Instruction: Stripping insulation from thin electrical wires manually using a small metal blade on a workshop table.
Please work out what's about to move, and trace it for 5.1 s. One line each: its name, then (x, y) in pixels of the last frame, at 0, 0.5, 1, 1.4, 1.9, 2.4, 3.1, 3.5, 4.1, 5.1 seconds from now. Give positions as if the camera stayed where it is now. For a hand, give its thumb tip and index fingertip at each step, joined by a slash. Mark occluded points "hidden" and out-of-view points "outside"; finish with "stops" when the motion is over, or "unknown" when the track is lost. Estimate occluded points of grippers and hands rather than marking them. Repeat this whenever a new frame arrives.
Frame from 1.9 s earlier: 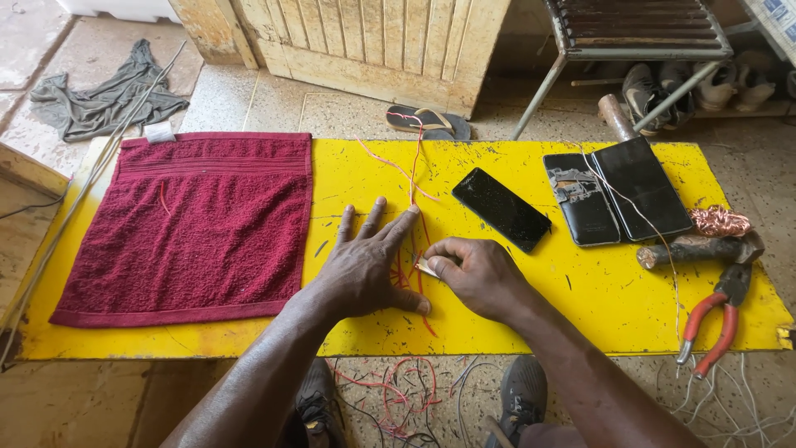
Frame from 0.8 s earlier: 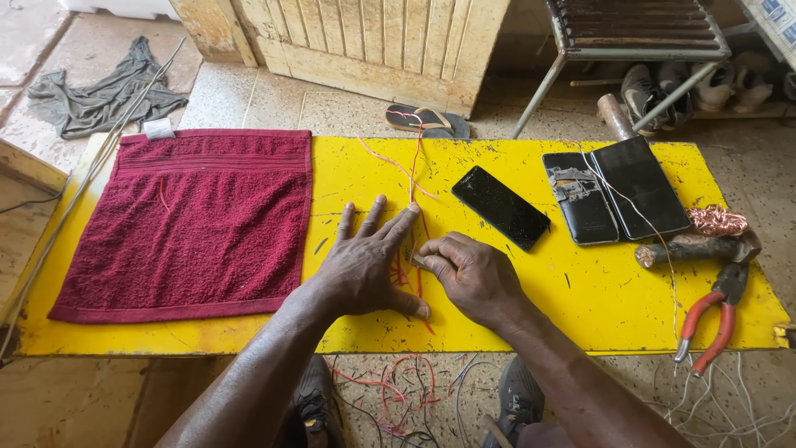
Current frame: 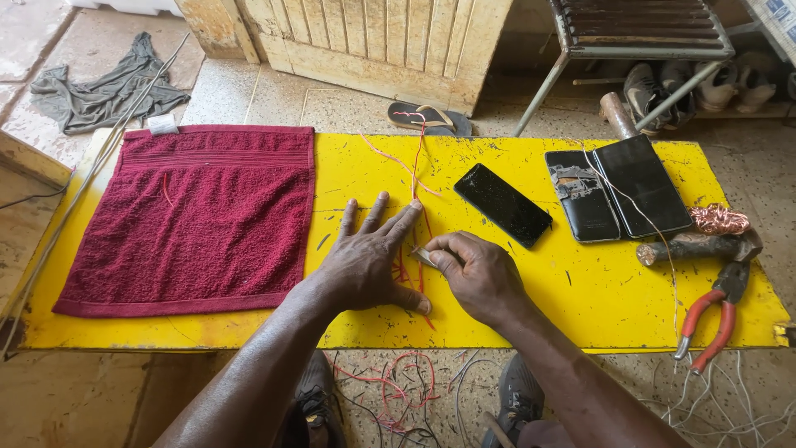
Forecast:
small metal blade: (423, 258) (418, 258) (423, 274) (426, 265) (419, 258) (417, 256) (420, 271) (425, 296) (421, 264) (426, 271)
left hand: (436, 314)/(419, 207) (439, 312)/(420, 207) (440, 311)/(420, 207) (437, 313)/(421, 207) (439, 313)/(422, 206) (440, 312)/(422, 207) (440, 312)/(420, 206) (430, 314)/(420, 203) (432, 242)/(424, 210) (433, 243)/(421, 211)
right hand: (435, 248)/(427, 248) (428, 253)/(424, 250) (432, 266)/(424, 265) (437, 260)/(430, 260) (429, 255)/(425, 251) (428, 254)/(424, 248) (429, 267)/(424, 266) (431, 293)/(428, 290) (428, 261)/(426, 258) (437, 267)/(430, 263)

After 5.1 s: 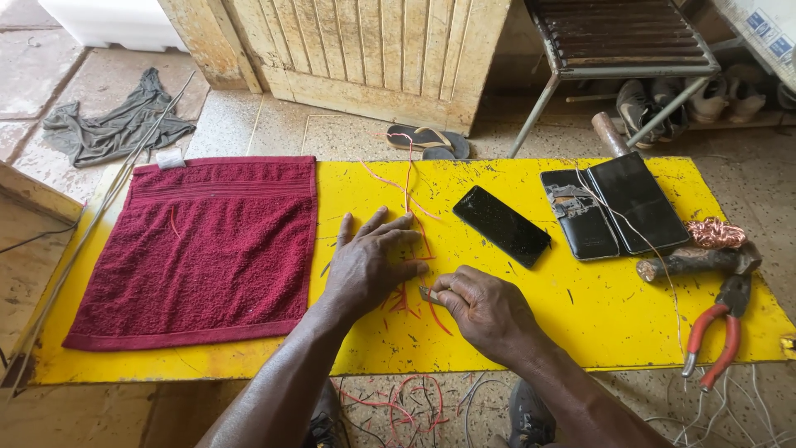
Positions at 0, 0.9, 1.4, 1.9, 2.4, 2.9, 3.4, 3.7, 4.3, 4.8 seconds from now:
small metal blade: (428, 295) (445, 339) (441, 315) (423, 315) (426, 317) (438, 330) (438, 320) (429, 324) (427, 322) (434, 316)
left hand: (434, 267)/(421, 236) (428, 266)/(422, 237) (438, 296)/(422, 234) (433, 297)/(422, 229) stops
right hand: (439, 291)/(432, 287) (453, 338)/(451, 337) (450, 312)/(444, 310) (430, 315)/(427, 309) (433, 316)/(429, 309) (443, 325)/(439, 325) (449, 316)/(439, 316) (435, 321)/(433, 318) (429, 324)/(424, 312) (445, 313)/(441, 314)

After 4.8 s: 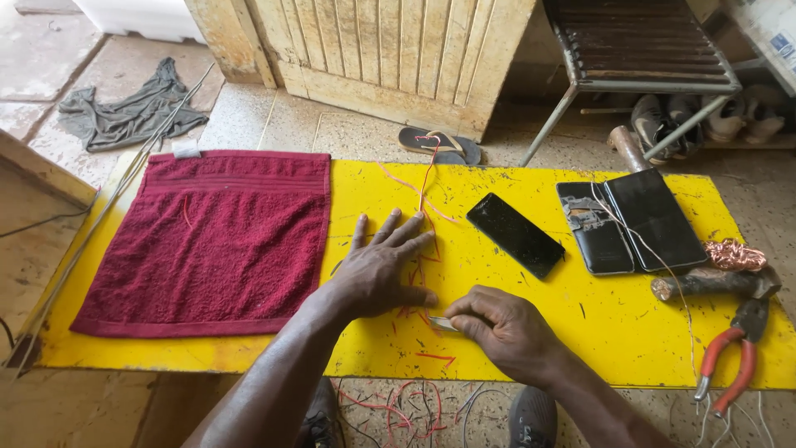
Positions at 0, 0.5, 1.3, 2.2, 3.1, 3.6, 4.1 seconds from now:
small metal blade: (442, 324) (429, 320) (432, 320) (432, 319) (431, 330) (440, 326) (496, 303)
left hand: (436, 303)/(434, 234) (435, 303)/(435, 236) (437, 305)/(435, 236) (437, 304)/(435, 235) (435, 306)/(433, 236) (434, 304)/(435, 236) (413, 268)/(439, 255)
right hand: (454, 321)/(449, 321) (436, 319)/(433, 311) (437, 319)/(435, 312) (441, 318)/(436, 310) (435, 333)/(432, 320) (452, 323)/(447, 323) (504, 298)/(496, 300)

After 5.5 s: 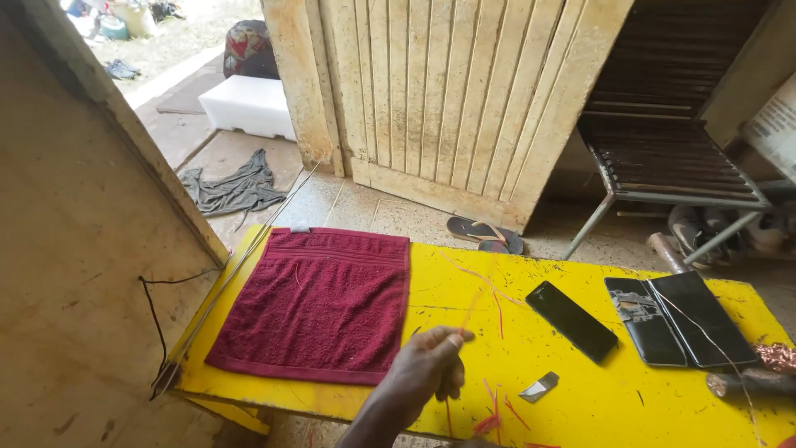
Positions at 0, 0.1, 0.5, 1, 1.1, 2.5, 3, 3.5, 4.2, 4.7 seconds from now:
thin red insulated wire: (461, 330) (484, 358) (599, 351) (514, 343) (502, 352) (465, 356) (462, 355) (490, 355) (485, 360) (482, 368)
left hand: (459, 339)/(472, 343) (481, 372)/(484, 382) (500, 402)/(503, 401) (510, 320)/(513, 305) (503, 322)/(503, 304) (459, 318)/(456, 314) (444, 314)/(449, 333) (477, 340)/(486, 349) (481, 349)/(473, 349) (479, 354)/(474, 356)

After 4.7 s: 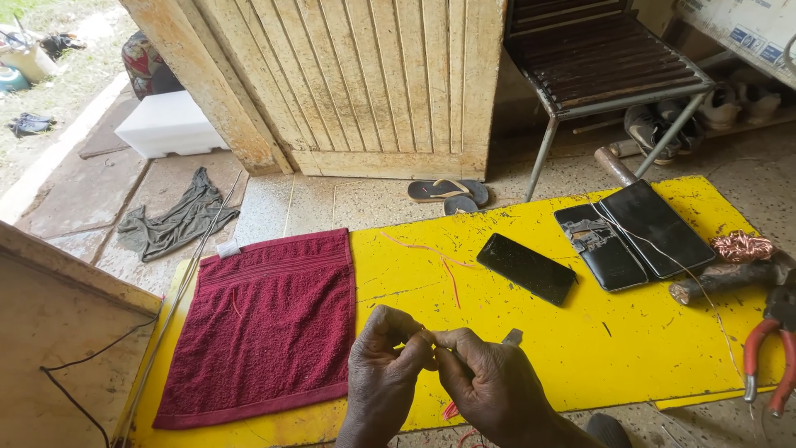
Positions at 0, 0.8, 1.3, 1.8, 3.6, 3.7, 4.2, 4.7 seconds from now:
thin red insulated wire: (437, 347) (434, 335) (442, 321) (433, 321) outside outside (536, 441) (483, 442)
left hand: (428, 335)/(422, 339) (418, 322)/(420, 339) (423, 315)/(430, 331) (407, 307)/(421, 328) outside outside outside/(512, 446) (464, 423)/(471, 442)
right hand: (437, 360)/(436, 340) (445, 342)/(443, 337) (456, 334)/(460, 339) (451, 341)/(443, 326) (785, 278)/(772, 283) (768, 314)/(753, 296) outside outside

